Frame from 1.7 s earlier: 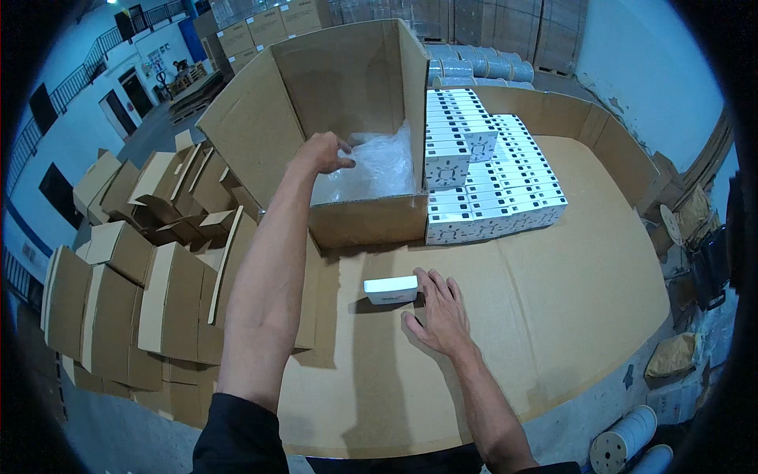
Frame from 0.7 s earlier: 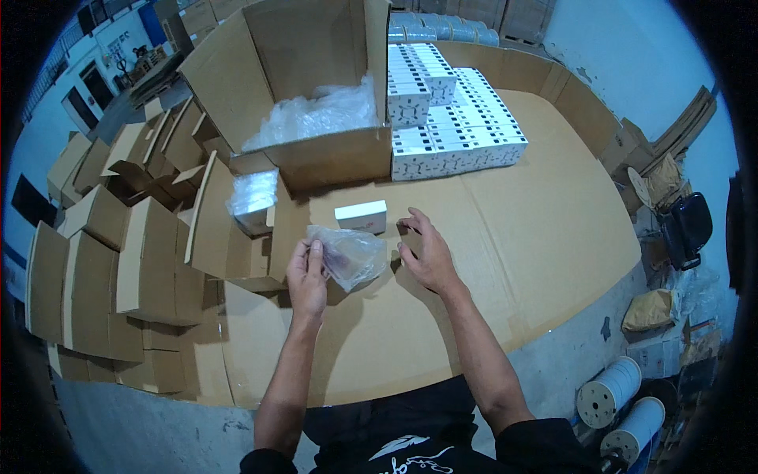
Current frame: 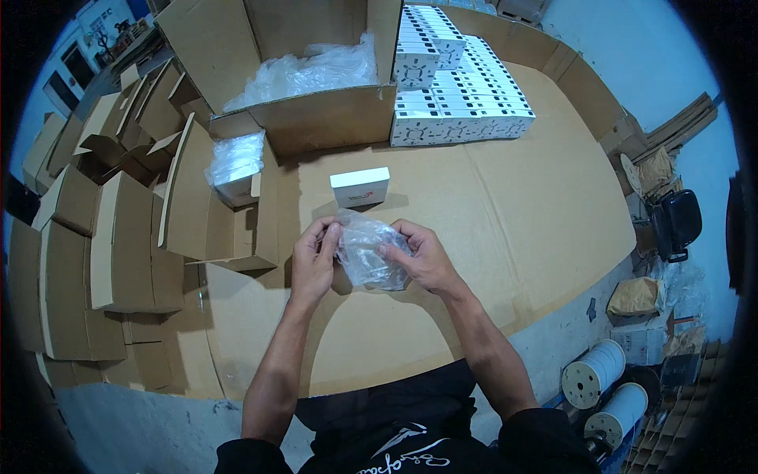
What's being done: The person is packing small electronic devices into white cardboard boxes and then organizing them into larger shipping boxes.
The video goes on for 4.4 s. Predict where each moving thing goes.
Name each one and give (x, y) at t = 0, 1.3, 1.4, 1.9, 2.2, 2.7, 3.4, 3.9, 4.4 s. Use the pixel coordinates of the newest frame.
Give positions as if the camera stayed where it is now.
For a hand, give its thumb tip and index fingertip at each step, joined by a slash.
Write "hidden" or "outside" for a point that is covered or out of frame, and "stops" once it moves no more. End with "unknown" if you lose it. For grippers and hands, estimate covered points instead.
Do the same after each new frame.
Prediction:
clear plastic bag: (370, 251) (347, 253) (352, 248) (361, 260) (375, 239) (389, 232) (352, 243) (376, 264) (366, 257)
left hand: (337, 226)/(344, 226) (294, 223)/(302, 222) (300, 222)/(306, 221) (314, 223)/(318, 221) (349, 238)/(341, 232) (339, 247)/(338, 251) (312, 230)/(322, 244) (330, 235)/(342, 252) (357, 256)/(345, 236)
right hand: (379, 251)/(379, 243) (386, 246)/(383, 243) (394, 248)/(390, 257) (398, 252)/(399, 250) (394, 218)/(391, 218) (430, 204)/(425, 209) (380, 264)/(379, 238) (400, 218)/(394, 236) (396, 219)/(391, 232)

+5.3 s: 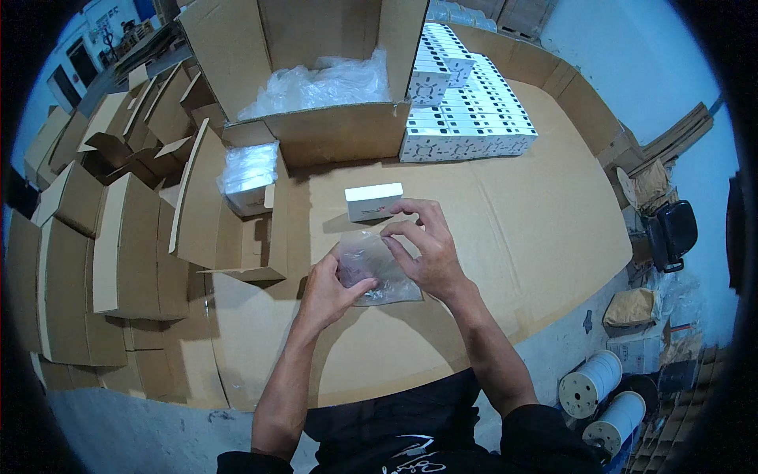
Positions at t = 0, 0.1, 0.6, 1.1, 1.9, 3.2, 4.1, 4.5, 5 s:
small white box with logo: (373, 200) (373, 200) (373, 200) (373, 200) (373, 200) (394, 168) (373, 212) (368, 228) (360, 216)
left hand: (376, 282)/(361, 251) (376, 280)/(360, 250) (375, 279)/(359, 251) (382, 287)/(363, 254) (383, 295)/(366, 253) (374, 288)/(356, 247) (368, 281)/(349, 243) (352, 251)/(346, 236) (342, 222)/(341, 215)
right hand: (393, 242)/(389, 233) (393, 247)/(391, 239) (387, 258)/(384, 248) (383, 264)/(379, 250) (381, 274)/(361, 258) (417, 185)/(428, 169) (401, 204)/(403, 190) (391, 215)/(394, 201) (385, 209)/(385, 200)

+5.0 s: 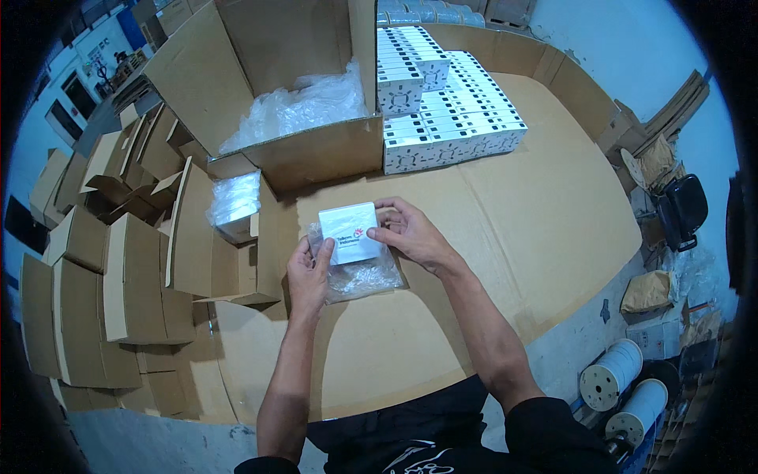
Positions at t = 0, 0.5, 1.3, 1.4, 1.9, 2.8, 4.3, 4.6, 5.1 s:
clear plastic bag: (359, 271) (348, 262) (337, 237) (338, 237) (341, 238) (349, 238) (351, 241) (352, 241) (265, 192)
small white box with logo: (349, 233) (347, 237) (344, 237) (345, 238) (348, 239) (353, 241) (353, 240) (355, 240) (275, 190)
left hand: (331, 241)/(330, 234) (313, 233)/(316, 221) (291, 234)/(304, 215) (294, 233)/(304, 214) (343, 245)/(338, 229) (336, 236)/(326, 244) (353, 244)/(345, 226) (356, 244)/(349, 228) (355, 294)/(343, 268)
right hand: (370, 225)/(371, 215) (374, 218)/(377, 217) (361, 240)/(360, 210) (361, 239)/(360, 206) (367, 241)/(361, 221) (374, 228)/(381, 231) (375, 236)/(367, 219) (377, 236)/(365, 220) (313, 194)/(305, 177)

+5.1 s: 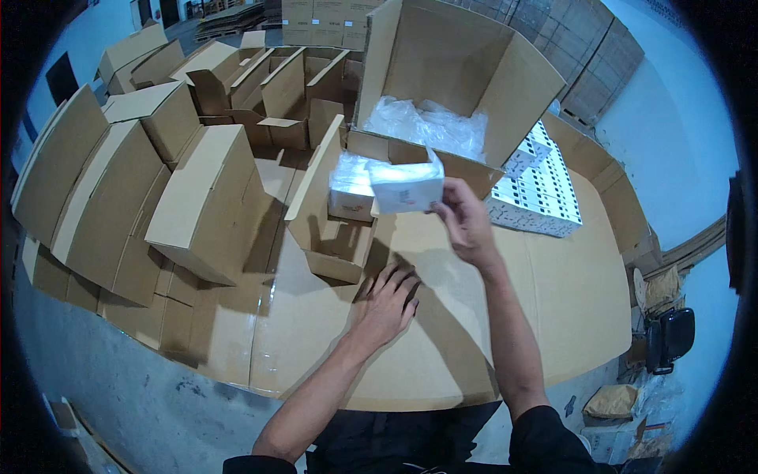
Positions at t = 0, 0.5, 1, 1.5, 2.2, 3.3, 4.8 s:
clear plastic bag: (405, 186) (344, 200) (345, 217) (347, 211) (336, 205) (347, 207) (347, 207)
small white box with logo: (407, 188) (347, 202) (346, 217) (347, 213) (337, 207) (351, 208) (351, 208)
small white box with logo: hidden hidden hidden hidden hidden (533, 149) (442, 236)
left hand: (414, 304)/(414, 279) (416, 300)/(416, 280) (416, 300)/(416, 280) (417, 301)/(415, 279) (403, 299)/(405, 278) (404, 262)/(407, 252) (412, 249)/(406, 224)
right hand: (433, 208)/(432, 191) (385, 205)/(381, 185) (377, 210)/(370, 199) (368, 211)/(371, 203) (358, 213)/(365, 204) (530, 169)/(540, 149) (450, 253)/(460, 239)

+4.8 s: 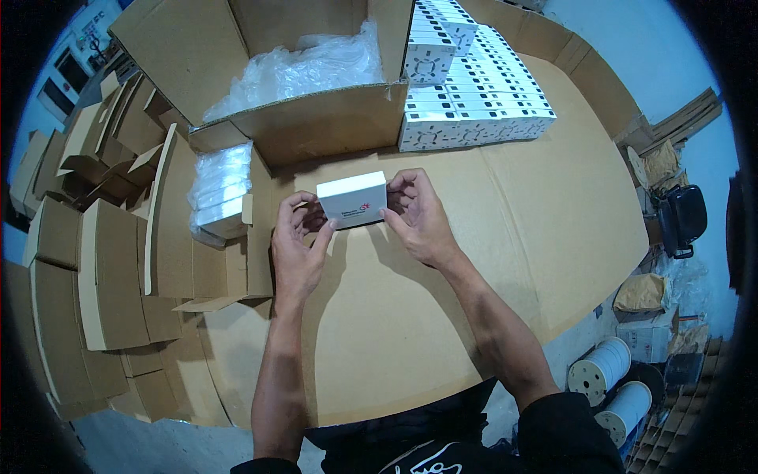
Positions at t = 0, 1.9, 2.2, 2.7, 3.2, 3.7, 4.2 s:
clear plastic bag: hidden (343, 53) outside (340, 95) (373, 241) (350, 260) (358, 253)
small brown cardboard scrap: hidden (397, 202) (394, 201) (406, 221) hidden hidden hidden
left hand: (333, 223)/(315, 197) (326, 53)/(319, 55) outside (284, 147)/(296, 137) (323, 264)/(333, 258) (324, 263)/(336, 263) (320, 263)/(337, 269)
right hand: (383, 210)/(390, 188) (401, 214)/(397, 188) (397, 212)/(395, 187) (411, 220)/(410, 210) (377, 271)/(378, 262) (398, 266)/(399, 261) (391, 265)/(395, 261)

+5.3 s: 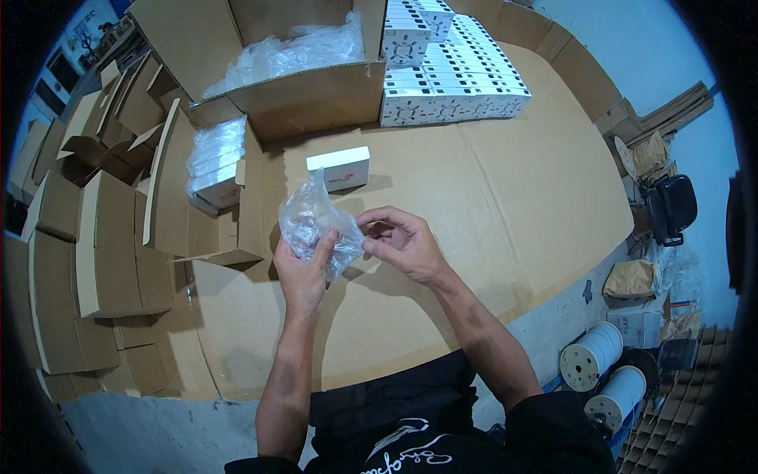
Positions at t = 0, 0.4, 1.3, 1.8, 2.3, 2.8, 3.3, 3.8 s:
clear plastic bag: (319, 225) (325, 220) (316, 221) (349, 233) (363, 238) (353, 236) stops
left hand: (334, 232)/(317, 220) (337, 231)/(319, 219) (308, 221)/(308, 223) (328, 228)/(336, 239) (336, 230)/(341, 240) (327, 227)/(325, 228) (363, 248)/(334, 235) (364, 246)/(334, 228)
right hand: (364, 241)/(360, 229) (379, 224)/(375, 226) (390, 221)/(390, 215) (384, 219)/(381, 210) (386, 209)/(385, 215) (375, 217)/(375, 224) (376, 205)/(378, 181) (370, 209)/(369, 199)

